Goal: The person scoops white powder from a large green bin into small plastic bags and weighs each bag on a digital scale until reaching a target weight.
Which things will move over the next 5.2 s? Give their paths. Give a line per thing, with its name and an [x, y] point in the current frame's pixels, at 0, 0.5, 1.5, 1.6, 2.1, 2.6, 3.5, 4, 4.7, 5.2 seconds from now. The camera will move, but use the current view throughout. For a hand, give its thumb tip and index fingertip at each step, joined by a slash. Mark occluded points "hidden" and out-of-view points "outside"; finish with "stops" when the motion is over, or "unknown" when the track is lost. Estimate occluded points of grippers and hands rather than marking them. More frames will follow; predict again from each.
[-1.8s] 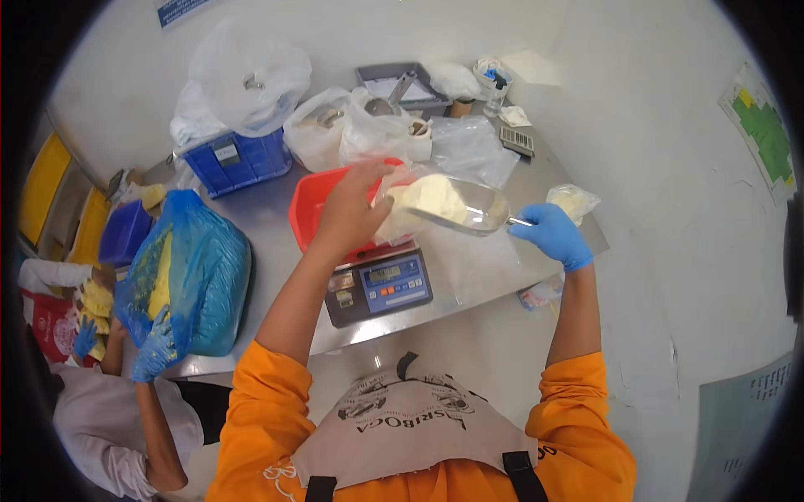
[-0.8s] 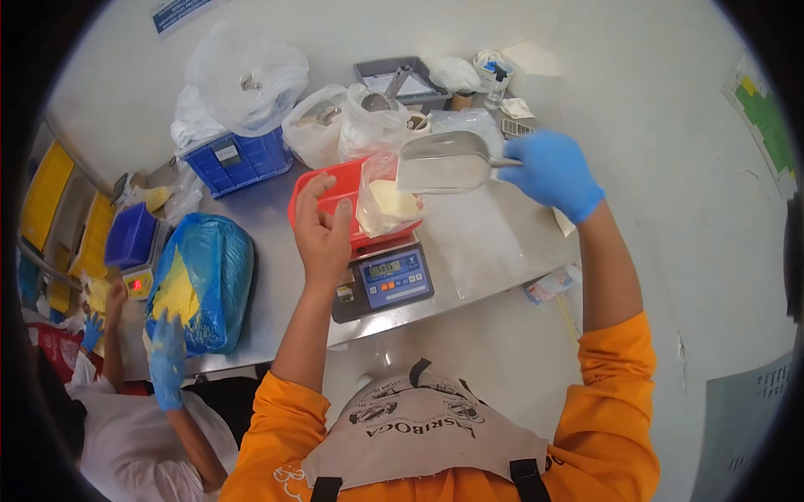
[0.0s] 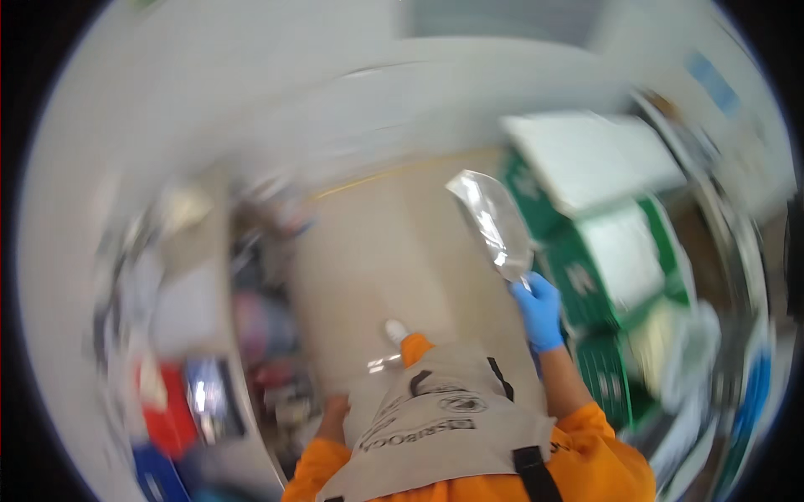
metal scoop: [491, 223] [696, 372] [670, 359] [673, 369] [683, 310] [400, 223] [152, 311] [140, 350] [146, 322] [132, 341]
small clear plastic bag of powder: [151, 383] [151, 383] [151, 383] [151, 383] [151, 383] [151, 383] [166, 387] [156, 360] [160, 373] [160, 373]
left hand: [354, 397]/[352, 390] [421, 332]/[416, 322] [539, 320]/[533, 318] [546, 325]/[538, 322] [427, 336]/[424, 337] [134, 336]/[116, 326] [167, 411]/[155, 406] [163, 374]/[134, 364] [143, 405]/[134, 414] [150, 402]/[141, 410]
right hand: [521, 290]/[522, 290] [685, 393]/[682, 401] [659, 383]/[655, 389] [659, 392]/[654, 398] [669, 354]/[667, 355] [447, 254]/[456, 256] [176, 284]/[184, 272] [132, 319]/[130, 306] [161, 290]/[171, 279] [135, 303]/[135, 291]

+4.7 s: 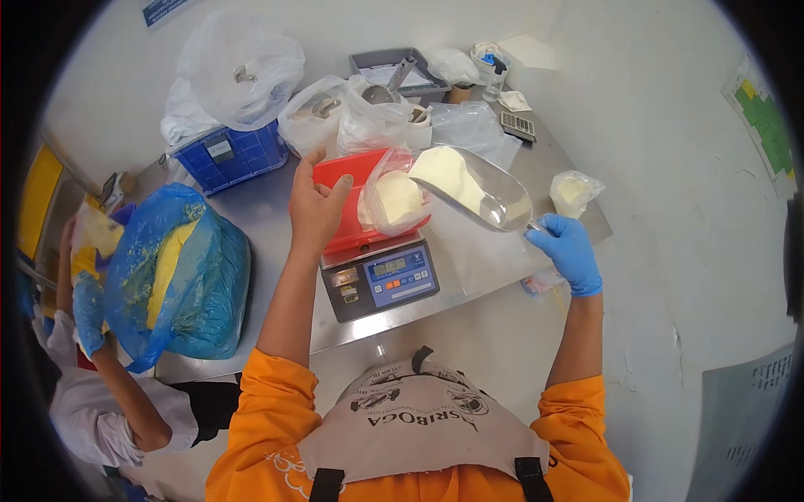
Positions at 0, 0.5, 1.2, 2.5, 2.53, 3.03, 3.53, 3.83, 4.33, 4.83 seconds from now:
metal scoop: [475, 190] [456, 178] [524, 247] outside outside outside outside [517, 382] [446, 185] [459, 177]
left hand: [349, 180]/[324, 153] [353, 188]/[332, 163] [400, 310]/[400, 292] outside outside outside/[452, 499] [418, 425]/[415, 419] [360, 380]/[356, 376] [330, 378]/[331, 375] [341, 336]/[344, 330]
right hand: [531, 232]/[541, 242] [519, 198]/[532, 195] [548, 320]/[550, 323] outside outside outside outside [515, 435]/[521, 442] [498, 206]/[515, 201] [512, 200]/[528, 198]

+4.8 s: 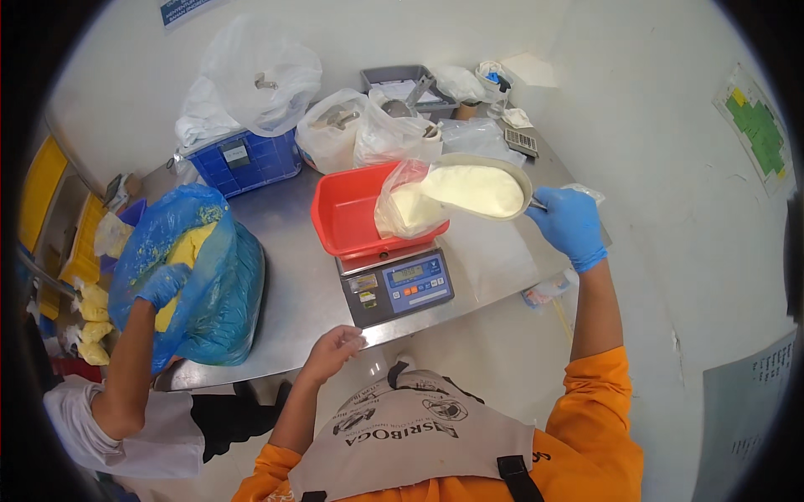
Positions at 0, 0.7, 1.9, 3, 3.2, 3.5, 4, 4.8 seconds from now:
metal scoop: [479, 187] [470, 187] [466, 212] [544, 238] [572, 260] [611, 285] [627, 348] [626, 379]
small clear plastic bag of powder: [408, 203] [408, 203] [406, 208] [419, 206] [421, 203] [465, 143] [534, 208] [552, 217]
left hand: [359, 342]/[361, 337] [359, 341]/[361, 333] [388, 215]/[372, 199] [396, 219]/[370, 193] [408, 181]/[379, 148] [497, 78]/[468, 35] [546, 165]/[531, 139] [455, 138]/[457, 129]
right hand: [527, 209]/[541, 207] [524, 205]/[537, 201] [512, 235]/[525, 236] [562, 289]/[568, 301] [579, 309]/[585, 325] [608, 330]/[609, 347] [617, 388]/[615, 403] [612, 413]/[614, 427]

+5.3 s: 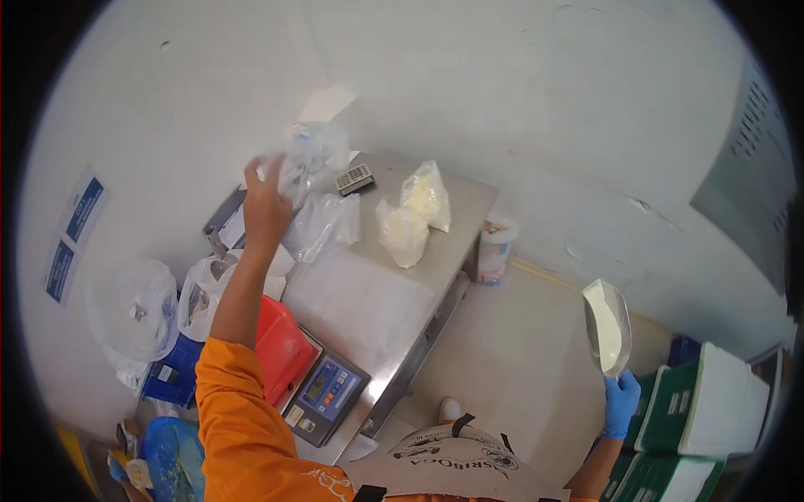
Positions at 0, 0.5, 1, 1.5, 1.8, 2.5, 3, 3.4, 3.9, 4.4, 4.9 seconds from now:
metal scoop: [608, 326] [636, 476] outside hidden hidden outside hidden hidden hidden hidden outside
small clear plastic bag of powder: [309, 159] [438, 343] outside outside outside hidden hidden hidden hidden hidden hidden
left hand: [276, 195]/[270, 164] [396, 341]/[405, 320] outside/[634, 489] outside outside outside unknown
right hand: [609, 375]/[610, 386] outside outside unknown

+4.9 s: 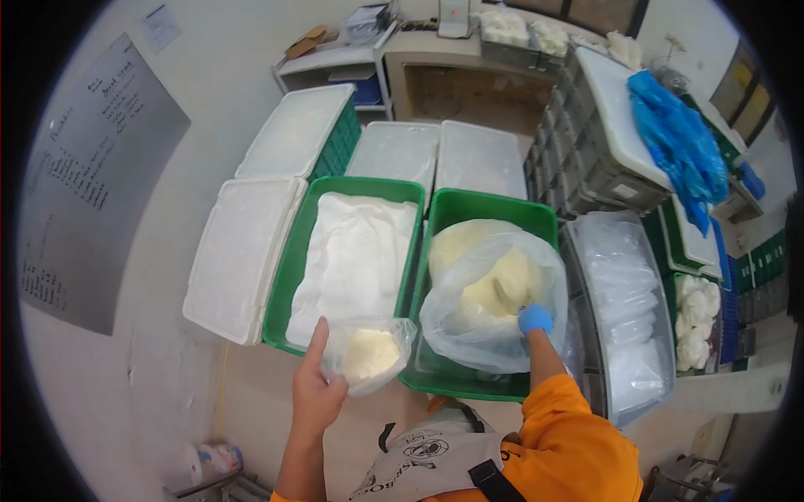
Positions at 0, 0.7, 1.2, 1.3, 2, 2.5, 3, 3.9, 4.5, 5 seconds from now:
metal scoop: [511, 286] [508, 274] [494, 312] [463, 320] [220, 500] outside hidden outside hidden hidden
small clear plastic bag of powder: [371, 353] [351, 424] outside outside hidden hidden hidden hidden hidden hidden
left hand: [340, 381]/[325, 324] [333, 457]/[309, 410] outside outside unknown
right hand: [524, 309]/[528, 310] [512, 301]/[519, 302] [520, 349]/[530, 346] [499, 359]/[507, 354] [241, 499]/[243, 494] outside unknown

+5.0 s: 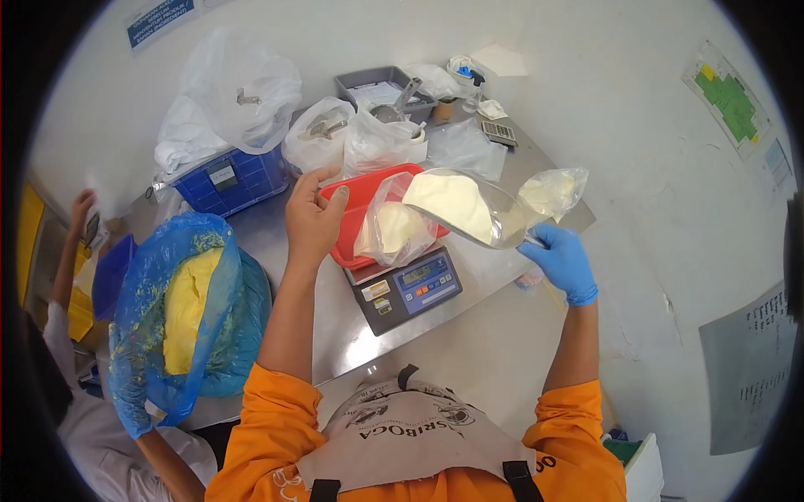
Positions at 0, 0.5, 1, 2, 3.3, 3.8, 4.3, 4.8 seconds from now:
metal scoop: [462, 207] [453, 204] [445, 238] [477, 226] [607, 261] [618, 268] [608, 249] [570, 215]
small clear plastic bag of powder: [394, 227] [394, 227] [398, 231] [398, 228] [518, 139] [532, 148] stops
empty clear plastic bag: hidden hidden hidden hidden hidden [481, 142] [489, 108] [441, 172]
left hand: [345, 192]/[339, 175] [337, 201]/[330, 185] [374, 244]/[380, 219] [341, 201]/[323, 168] [533, 81]/[532, 78] [483, 136]/[480, 127] [478, 126]/[476, 120] [403, 193]/[411, 186]
right hand: [524, 245]/[535, 246] [513, 236]/[525, 233] [492, 261]/[504, 259] [523, 271]/[527, 271] [619, 304]/[621, 309] [626, 304]/[631, 312] [622, 284]/[627, 292] [593, 251]/[600, 259]

